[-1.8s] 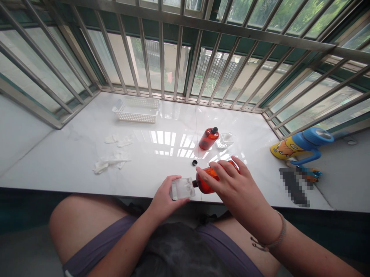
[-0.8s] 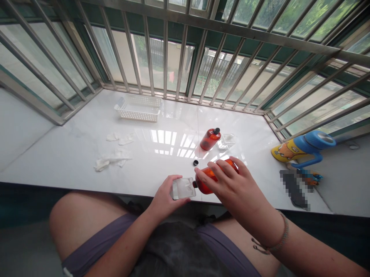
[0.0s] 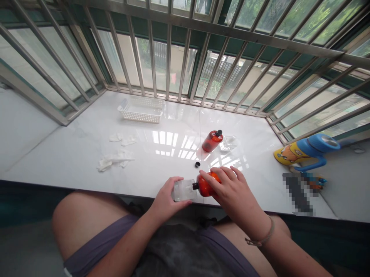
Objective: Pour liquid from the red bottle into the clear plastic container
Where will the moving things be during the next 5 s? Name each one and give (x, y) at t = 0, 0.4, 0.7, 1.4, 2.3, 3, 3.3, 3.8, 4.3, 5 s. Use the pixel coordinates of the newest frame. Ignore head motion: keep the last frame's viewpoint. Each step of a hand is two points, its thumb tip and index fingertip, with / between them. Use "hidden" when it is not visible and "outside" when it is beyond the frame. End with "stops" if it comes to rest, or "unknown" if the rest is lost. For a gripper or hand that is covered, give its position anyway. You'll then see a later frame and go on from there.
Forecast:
red bottle with white label: (210, 183) (211, 183) (222, 177) (221, 177) (220, 176) (212, 176) stops
clear plastic container: (184, 190) (185, 186) (186, 177) hidden (195, 174) stops
small black bottle cap: (197, 165) (197, 165) (197, 165) (199, 164) (204, 157) (222, 172) (222, 171) (222, 171) (220, 170) (219, 171)
left hand: (189, 202)/(183, 180) (185, 195)/(180, 177) (181, 184)/(177, 168) (198, 169)/(201, 156) (205, 161)/(204, 158) (218, 175)/(220, 176) (217, 175)/(221, 175) (217, 175)/(220, 173) (213, 176)/(222, 163) (216, 175)/(221, 158)
right hand: (216, 185)/(202, 173) (210, 190)/(212, 172) (216, 182)/(225, 167) (213, 182)/(223, 167) (211, 181)/(221, 166) (204, 182)/(211, 165) stops

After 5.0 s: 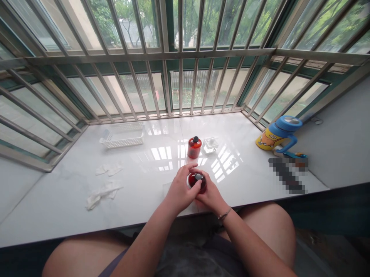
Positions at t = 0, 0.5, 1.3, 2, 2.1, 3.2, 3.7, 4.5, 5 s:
left hand: (198, 183)/(198, 165) (196, 178)/(197, 167) (202, 186)/(201, 168) (202, 185)/(197, 169) (199, 186)/(197, 169) (203, 186)/(195, 167) (202, 186)/(196, 168) (204, 186)/(197, 169) (204, 186)/(197, 178)
right hand: (191, 192)/(196, 172) (191, 192)/(195, 172) (191, 192)/(196, 172) (195, 179)/(197, 177) (195, 179)/(196, 180) (201, 181)/(202, 165) (198, 184)/(190, 173) (197, 182)/(201, 162) (198, 181)/(199, 168)

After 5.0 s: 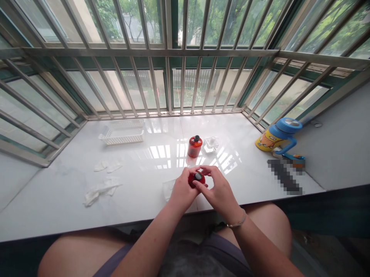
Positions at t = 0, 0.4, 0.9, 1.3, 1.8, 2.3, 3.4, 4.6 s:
red bottle with white label: (197, 180) (195, 179) (196, 180) (196, 180) (196, 180) (196, 182) (189, 161) (192, 161)
small black bottle cap: (198, 176) (201, 173) (198, 176) (197, 176) (198, 177) (197, 179) (193, 153) (194, 153)
crumpled white tissue: (101, 192) (101, 192) (101, 192) (101, 192) (101, 192) (101, 192) (101, 192) (108, 190)
left hand: (204, 186)/(198, 177) (204, 184)/(196, 169) (202, 186)/(200, 169) (205, 187)/(197, 169) (205, 186)/(196, 168) (201, 187)/(197, 170) (171, 202)/(161, 181) (101, 197)/(102, 192)
right hand: (198, 180)/(200, 167) (202, 177)/(203, 168) (200, 182)/(204, 168) (197, 186)/(204, 168) (210, 178)/(211, 174) (200, 181)/(208, 185) (194, 156)/(198, 164) (189, 209)/(196, 217)

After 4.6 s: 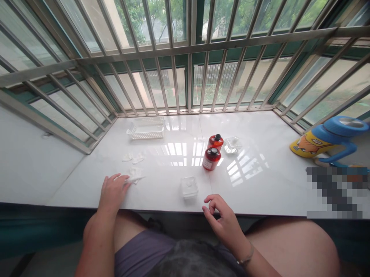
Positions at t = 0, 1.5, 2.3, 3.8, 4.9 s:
clear plastic container: (189, 187) (194, 190) (189, 186) (197, 187) (252, 152)
left hand: (127, 183)/(129, 179) (188, 190)/(194, 187) (194, 193)/(188, 174) (198, 193)/(192, 177) (221, 151)/(211, 138)
right hand: (207, 207)/(214, 216) (193, 199)/(197, 180) (203, 195)/(205, 180) (197, 186)/(203, 186) (251, 150)/(262, 148)

